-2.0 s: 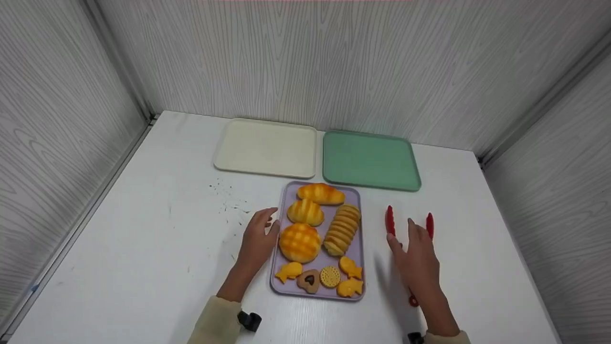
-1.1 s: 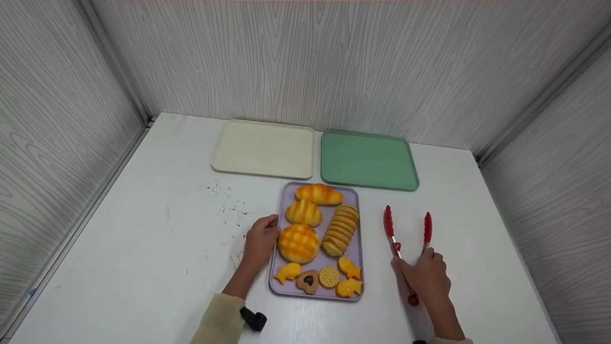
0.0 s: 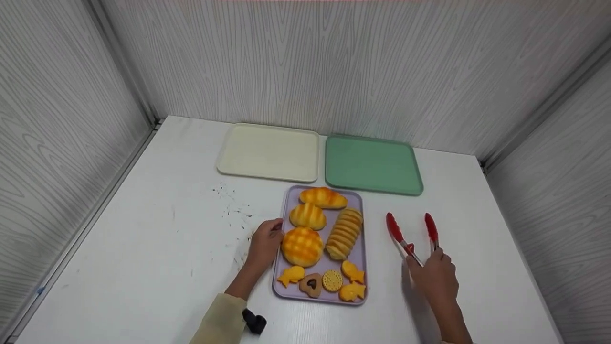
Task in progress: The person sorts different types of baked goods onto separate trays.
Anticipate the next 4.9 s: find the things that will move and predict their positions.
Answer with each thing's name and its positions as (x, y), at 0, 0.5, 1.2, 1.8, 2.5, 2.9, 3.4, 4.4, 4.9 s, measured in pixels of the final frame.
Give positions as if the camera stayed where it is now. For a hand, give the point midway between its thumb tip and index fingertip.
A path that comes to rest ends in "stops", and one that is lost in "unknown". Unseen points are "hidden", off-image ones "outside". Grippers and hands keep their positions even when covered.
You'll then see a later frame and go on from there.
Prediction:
red-tipped metal tongs: (419, 248) (421, 247) (410, 237) (393, 225) (377, 209) (370, 207) (360, 203) stops
right hand: (417, 252) (421, 249) (411, 238) (396, 227) (378, 209) (369, 202) (361, 198) stops

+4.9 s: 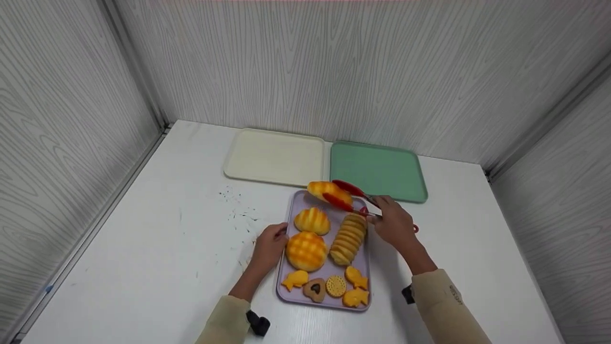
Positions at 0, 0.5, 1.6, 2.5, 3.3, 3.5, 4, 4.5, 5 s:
red-tipped metal tongs: (365, 204) (356, 196) (334, 170) (323, 159) (324, 156) (330, 156) (347, 171) (355, 205) (362, 221)
long orange croissant: (329, 193) (324, 181) (311, 153) (303, 143) (300, 149) stops
right hand: (364, 201) (355, 195) (333, 169) (322, 158) (324, 156) (329, 155) (347, 173) (356, 207) (360, 220)

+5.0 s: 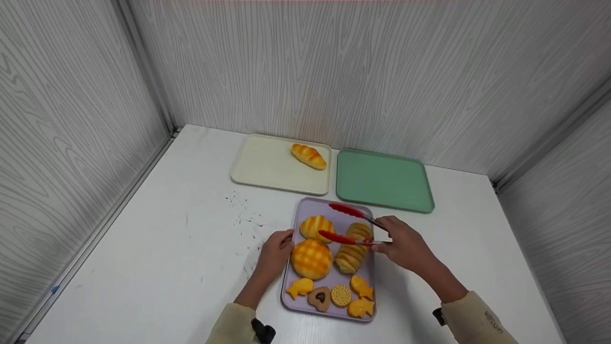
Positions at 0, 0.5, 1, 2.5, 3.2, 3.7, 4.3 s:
red-tipped metal tongs: (368, 230) (366, 234) (362, 232) (330, 200) (302, 176) (300, 172) (296, 168)
short yellow striped roll: (317, 228) (317, 228) (315, 225) (291, 185) (271, 162) (272, 158) (271, 155)
right hand: (367, 229) (365, 231) (360, 230) (330, 200) (303, 178) (299, 172) (295, 168)

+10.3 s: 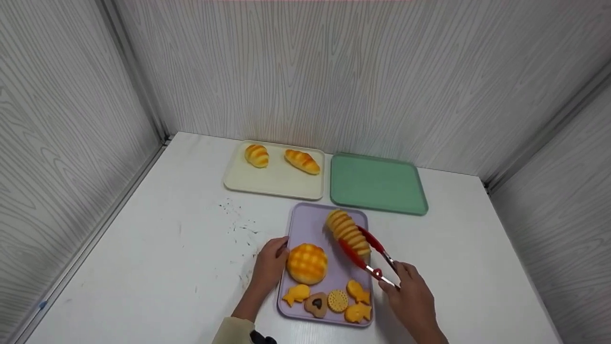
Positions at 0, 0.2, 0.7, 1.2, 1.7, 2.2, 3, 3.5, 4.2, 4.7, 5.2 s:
red-tipped metal tongs: (381, 265) (371, 250) (347, 212) (332, 198) (323, 190) (318, 185) (324, 190) (354, 233) (363, 277) (356, 278) (355, 278)
long ridged bread loaf: (348, 235) (338, 222) (316, 196) (303, 184) (293, 177) (288, 174) stops
right hand: (381, 267) (371, 252) (348, 212) (331, 197) (321, 189) (318, 183) (326, 192) (353, 232) (361, 276) (353, 277) (354, 276)

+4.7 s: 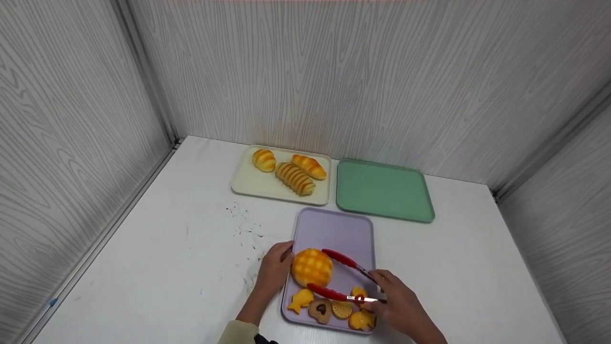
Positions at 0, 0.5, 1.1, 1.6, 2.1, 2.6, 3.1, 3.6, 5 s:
red-tipped metal tongs: (361, 285) (360, 284) (358, 267) (343, 241) (331, 228) (311, 211) (291, 196) (289, 194) (293, 202)
round checkered bun: (311, 269) (312, 268) (313, 243) (299, 219) (289, 208) (275, 197) (262, 183) stops
right hand: (358, 283) (359, 283) (359, 265) (343, 241) (331, 227) (309, 208) (292, 194) (287, 192) (294, 199)

